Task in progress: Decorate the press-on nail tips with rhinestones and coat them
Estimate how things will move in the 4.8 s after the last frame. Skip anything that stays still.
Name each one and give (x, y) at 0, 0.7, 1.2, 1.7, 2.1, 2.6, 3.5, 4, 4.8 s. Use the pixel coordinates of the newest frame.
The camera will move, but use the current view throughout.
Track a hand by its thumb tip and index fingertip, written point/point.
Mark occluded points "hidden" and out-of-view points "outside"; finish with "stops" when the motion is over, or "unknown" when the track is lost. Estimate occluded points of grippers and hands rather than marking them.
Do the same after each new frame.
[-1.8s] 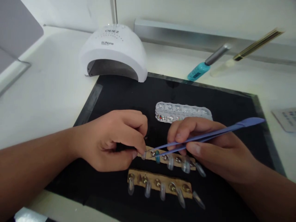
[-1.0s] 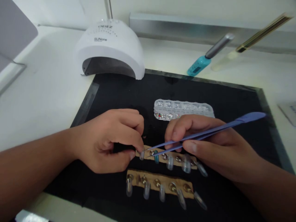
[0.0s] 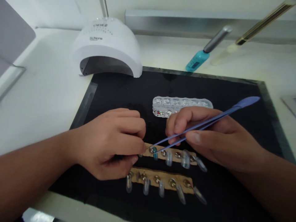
purple tweezers: (205, 123) (207, 124) (206, 124) (206, 125) (209, 122) (213, 121) (244, 136) hidden (271, 108)
left hand: (135, 152)/(140, 157) (134, 148)/(145, 155) (133, 144)/(142, 153) (133, 145)/(141, 155) (132, 145)/(140, 155) (131, 145)/(140, 154) (128, 115)/(131, 118) (164, 96)/(172, 95) (166, 100)/(167, 102)
right hand: (184, 132)/(178, 135) (176, 137)/(176, 140) (175, 136)/(174, 139) (175, 135)/(175, 139) (182, 134)/(180, 138) (196, 131)/(186, 133) (215, 143)/(201, 143) unknown

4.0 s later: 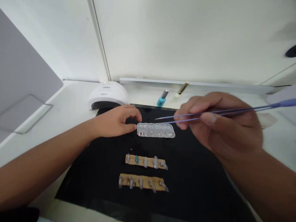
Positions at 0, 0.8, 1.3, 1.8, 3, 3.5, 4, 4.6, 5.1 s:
purple tweezers: (231, 112) (176, 129) (172, 130) stops
left hand: (135, 124)/(140, 123) (142, 125)/(143, 126) stops
right hand: (201, 116)/(194, 113) (158, 132)/(156, 133) (154, 131)/(153, 134) stops

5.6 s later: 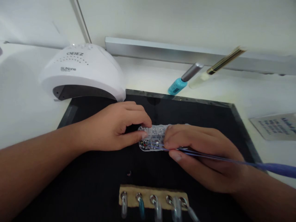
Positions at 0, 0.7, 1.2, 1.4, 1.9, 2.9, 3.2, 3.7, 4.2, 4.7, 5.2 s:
purple tweezers: (224, 159) (224, 159) (225, 158) (229, 153) hidden (191, 204) (186, 206) (177, 203) (175, 197) (180, 198) (180, 199)
left hand: (147, 132)/(150, 130) (146, 133)/(151, 130) (146, 132)/(150, 130) (146, 132)/(150, 130) (145, 128)/(150, 124) (101, 186)/(110, 197) (101, 187)/(113, 201) (98, 196)/(110, 217) (97, 199)/(112, 221) (97, 200)/outside (97, 200)/(113, 218)
right hand: (168, 148)/(167, 154) (169, 146)/(170, 154) (170, 147)/(171, 153) (176, 148)/(177, 155) unknown

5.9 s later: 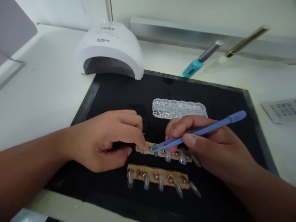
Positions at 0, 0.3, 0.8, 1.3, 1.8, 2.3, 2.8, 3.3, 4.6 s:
purple tweezers: (197, 133) (194, 132) (193, 131) (201, 132) (205, 131) (215, 133) hidden outside (240, 116)
left hand: (128, 143)/(144, 152) (128, 144)/(142, 152) (127, 145)/(141, 153) (126, 146)/(142, 157) (129, 145)/(145, 157) (129, 128)/(132, 133) (147, 103)/(158, 90) (169, 110)/(170, 103) (166, 105)/(166, 107)
right hand: (182, 136)/(176, 137) (179, 133)/(174, 135) (178, 133)/(173, 135) (193, 133)/(184, 135) (195, 131)/(187, 135) (204, 133)/(192, 135) unknown

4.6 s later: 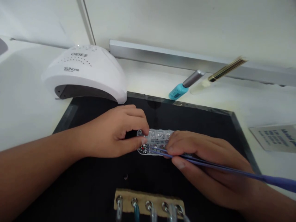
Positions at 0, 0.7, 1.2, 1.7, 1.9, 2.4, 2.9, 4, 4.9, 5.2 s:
purple tweezers: (224, 169) (222, 175) (221, 173) (220, 174) (220, 174) (220, 171) (231, 153) hidden outside outside
left hand: (146, 139)/(147, 138) (146, 137)/(148, 138) (146, 137)/(148, 139) (146, 137)/(149, 139) (146, 137)/(148, 138) (146, 137)/(148, 138) (145, 138)/(148, 137) outside (131, 221)/(132, 217) (131, 217)/(132, 218)
right hand: (171, 155)/(170, 157) (171, 158)/(166, 161) (171, 159)/(168, 161) (171, 160)/(167, 162) (170, 160)/(166, 162) (171, 158)/(168, 160) (195, 153)/(188, 150) unknown

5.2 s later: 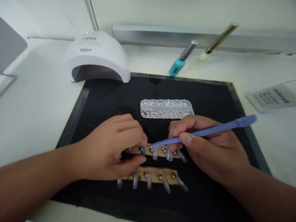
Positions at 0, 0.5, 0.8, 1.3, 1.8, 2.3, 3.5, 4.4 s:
purple tweezers: (202, 133) (202, 133) (202, 133) (211, 139) (221, 134) (220, 133) (224, 133) (226, 132)
left hand: (142, 153)/(143, 150) (139, 153)/(142, 152) (139, 156)/(146, 152) (139, 156)/(140, 154) (138, 157)/(141, 155) (137, 151)/(141, 154) (136, 154)/(148, 153) (138, 151)/(147, 154)
right hand: (179, 134)/(175, 135) (178, 135)/(175, 136) (177, 135)/(174, 137) (181, 142)/(175, 143) (198, 138)/(190, 136) (198, 136)/(191, 136) (204, 136)/(195, 135) (207, 131)/(199, 131)

